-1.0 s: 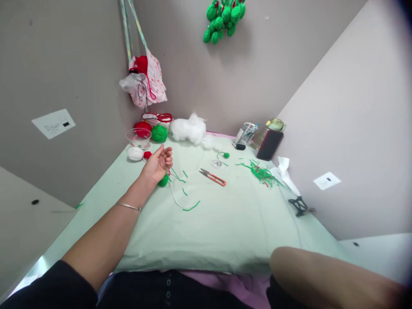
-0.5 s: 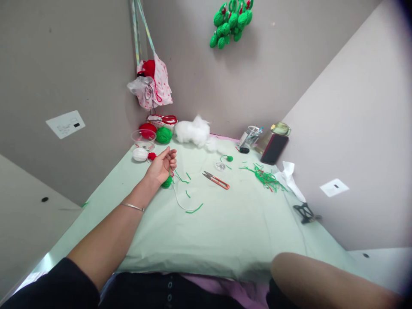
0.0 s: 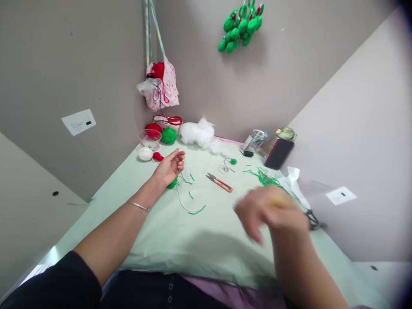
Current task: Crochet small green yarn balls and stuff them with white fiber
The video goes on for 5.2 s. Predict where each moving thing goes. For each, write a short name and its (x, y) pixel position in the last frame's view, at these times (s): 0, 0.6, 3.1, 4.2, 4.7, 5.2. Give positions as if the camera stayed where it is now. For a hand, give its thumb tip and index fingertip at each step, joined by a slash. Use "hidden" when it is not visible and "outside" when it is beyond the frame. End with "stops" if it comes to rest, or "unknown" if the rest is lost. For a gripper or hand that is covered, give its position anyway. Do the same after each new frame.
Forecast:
yellow-handled crochet hook: (277, 203) (198, 176) (303, 204) (231, 179) (234, 179) (230, 181)
green yarn end with crochet stitches: (195, 212) (195, 212) (211, 177) (211, 182) (212, 177) (211, 184)
left hand: (180, 149)/(183, 153) (185, 151)/(189, 156) (217, 184)/(218, 175) (212, 177)/(215, 177) (213, 180)/(214, 174) (216, 183)/(214, 172)
right hand: (235, 199)/(228, 212) (193, 185)/(193, 185) (358, 208)/(287, 218) (213, 180)/(212, 182) (217, 179)/(218, 179) (212, 184)/(213, 182)

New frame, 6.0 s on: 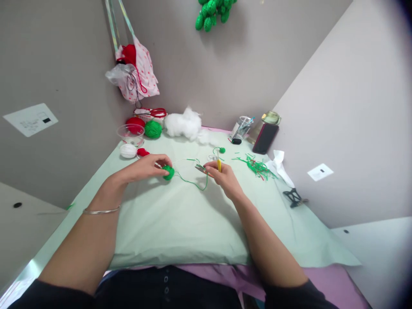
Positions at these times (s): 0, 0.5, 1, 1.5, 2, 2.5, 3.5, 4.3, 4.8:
yellow-handled crochet hook: (220, 166) (213, 171) (207, 173) (206, 172) (208, 173) (211, 169) (223, 164) (220, 167) (219, 167)
small green yarn ball: (168, 173) (196, 172) (192, 175) (194, 176) (195, 173) (162, 201) (175, 163) stops
green yarn end with crochet stitches: (204, 185) (200, 187) (200, 189) (199, 189) (200, 190) (200, 191) (205, 180) (193, 172) (199, 173)
left hand: (170, 174)/(173, 170) (194, 173)/(194, 169) (188, 164)/(184, 166) (164, 146)/(163, 143) (184, 165)/(184, 170) (169, 152)/(170, 149) (179, 157)/(177, 155) (191, 164)/(192, 165) (200, 174)/(201, 173)
right hand: (205, 167)/(205, 168) (195, 175)/(195, 167) (192, 181)/(198, 180) (196, 173)/(202, 180) (201, 168)/(199, 178) (200, 171)/(196, 170) (213, 164)/(208, 164) (208, 163)/(207, 169) (207, 164)/(206, 168)

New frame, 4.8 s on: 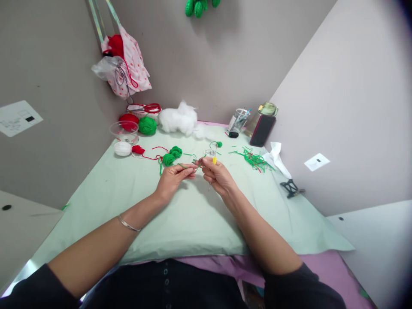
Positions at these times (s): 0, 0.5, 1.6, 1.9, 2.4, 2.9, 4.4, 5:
yellow-handled crochet hook: (214, 161) (202, 170) (208, 165) (209, 165) (210, 162) (222, 161) (215, 165) (217, 157)
green yarn end with crochet stitches: (195, 167) (191, 177) (193, 171) (194, 170) (196, 174) (189, 165) (192, 165) (195, 168)
left hand: (196, 168)/(197, 167) (194, 169)/(190, 166) (196, 171)/(194, 172) (197, 171)/(194, 171) (198, 172)/(194, 176) (189, 163)/(187, 165) (193, 165)/(191, 169) (195, 167)/(195, 170)
right hand: (202, 159)/(202, 163) (189, 178)/(192, 178) (192, 167)/(196, 169) (193, 166)/(197, 168) (200, 158)/(199, 166) (208, 156)/(206, 161) (200, 164)/(196, 165) (208, 155)/(202, 161)

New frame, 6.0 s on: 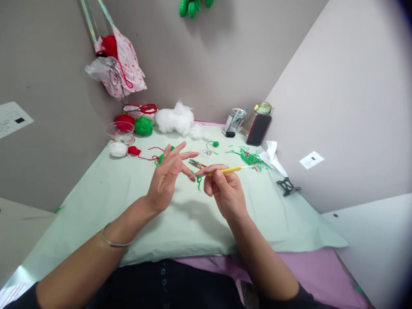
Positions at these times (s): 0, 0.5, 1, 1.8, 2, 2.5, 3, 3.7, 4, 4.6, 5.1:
yellow-handled crochet hook: (227, 171) (227, 197) (228, 191) (228, 191) (232, 184) (217, 223) (231, 196) (234, 189) (226, 220) (226, 204) (231, 193)
green yarn end with crochet stitches: (199, 180) (196, 181) (199, 187) (200, 188) (199, 190) (197, 191) (200, 191) stops
left hand: (183, 155)/(196, 181) (200, 183)/(198, 167) (202, 192)/(202, 171) (202, 189)/(200, 170) (200, 189)/(202, 175) (200, 193)/(198, 174) (203, 192)/(203, 177) (201, 191)/(204, 180) (200, 191)/(199, 174) (203, 192)/(203, 178) (204, 193)/(206, 180)
right hand: (214, 169)/(204, 173) (204, 187)/(196, 182) (210, 184)/(202, 184) (211, 186)/(203, 184) (219, 183)/(209, 184) (201, 202)/(192, 196) (212, 190)/(202, 188) (219, 186)/(210, 186) (205, 202)/(195, 196) (207, 196)/(198, 190) (214, 189)/(205, 187)

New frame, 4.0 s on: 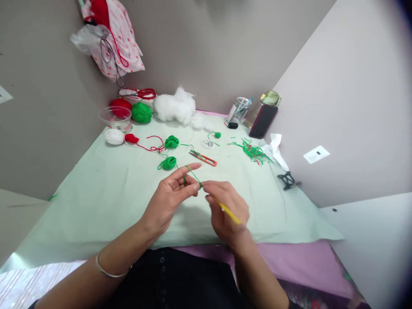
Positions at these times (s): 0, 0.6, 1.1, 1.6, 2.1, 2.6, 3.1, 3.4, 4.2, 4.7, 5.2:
yellow-handled crochet hook: (229, 214) (230, 198) (236, 186) (243, 181) (245, 185) (240, 189) (235, 186) (234, 185) (236, 202) (223, 208) (239, 185)
left hand: (202, 184)/(201, 165) (206, 184)/(206, 169) (207, 185)/(208, 172) (205, 187)/(209, 172) (201, 185)/(204, 172) (205, 186)/(205, 167) (205, 187)/(208, 173) (207, 189)/(207, 167) (203, 183)/(208, 174) (206, 182)/(207, 170) (207, 185)/(210, 174)
right hand: (207, 195)/(197, 188) (209, 188)/(201, 182) (217, 181)/(208, 179) (229, 181)/(217, 182) (227, 184)/(214, 185) (220, 186)/(208, 184) (222, 183)/(212, 182) (220, 183)/(211, 181) (217, 191)/(207, 186) (208, 191)/(199, 184) (221, 181)/(210, 179)

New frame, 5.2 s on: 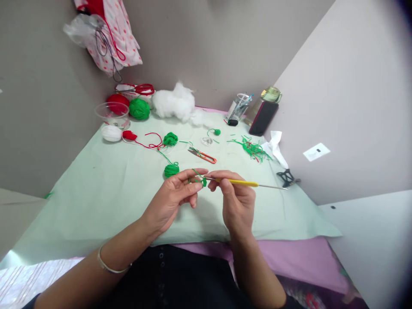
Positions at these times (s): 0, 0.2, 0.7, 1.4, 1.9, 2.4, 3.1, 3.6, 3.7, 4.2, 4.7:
yellow-handled crochet hook: (239, 182) (239, 183) (223, 217) (218, 207) (235, 182) (229, 183) (229, 185) (227, 186) (227, 187) (233, 189) (232, 189)
green yarn end with crochet stitches: (204, 182) (204, 184) (202, 182) (201, 178) (204, 184) (203, 184) (205, 188) (203, 192) (202, 192) (205, 184) (200, 182)
left hand: (207, 182)/(210, 171) (206, 181)/(207, 169) (205, 182)/(206, 167) (205, 181)/(208, 169) (207, 184)/(210, 172) (202, 180)/(205, 171) (205, 185)/(205, 169) (200, 179)/(201, 163) (200, 179)/(201, 163) (203, 184)/(207, 169) (203, 183)/(203, 167)
right hand: (220, 178)/(210, 176) (221, 179)/(210, 178) (207, 195)/(197, 190) (207, 190)/(199, 182) (217, 180)/(209, 177) (209, 182)/(212, 178) (206, 183)/(211, 182) (202, 187)/(210, 186) (202, 188)/(211, 186) (206, 182)/(212, 182) (211, 181)/(209, 180)

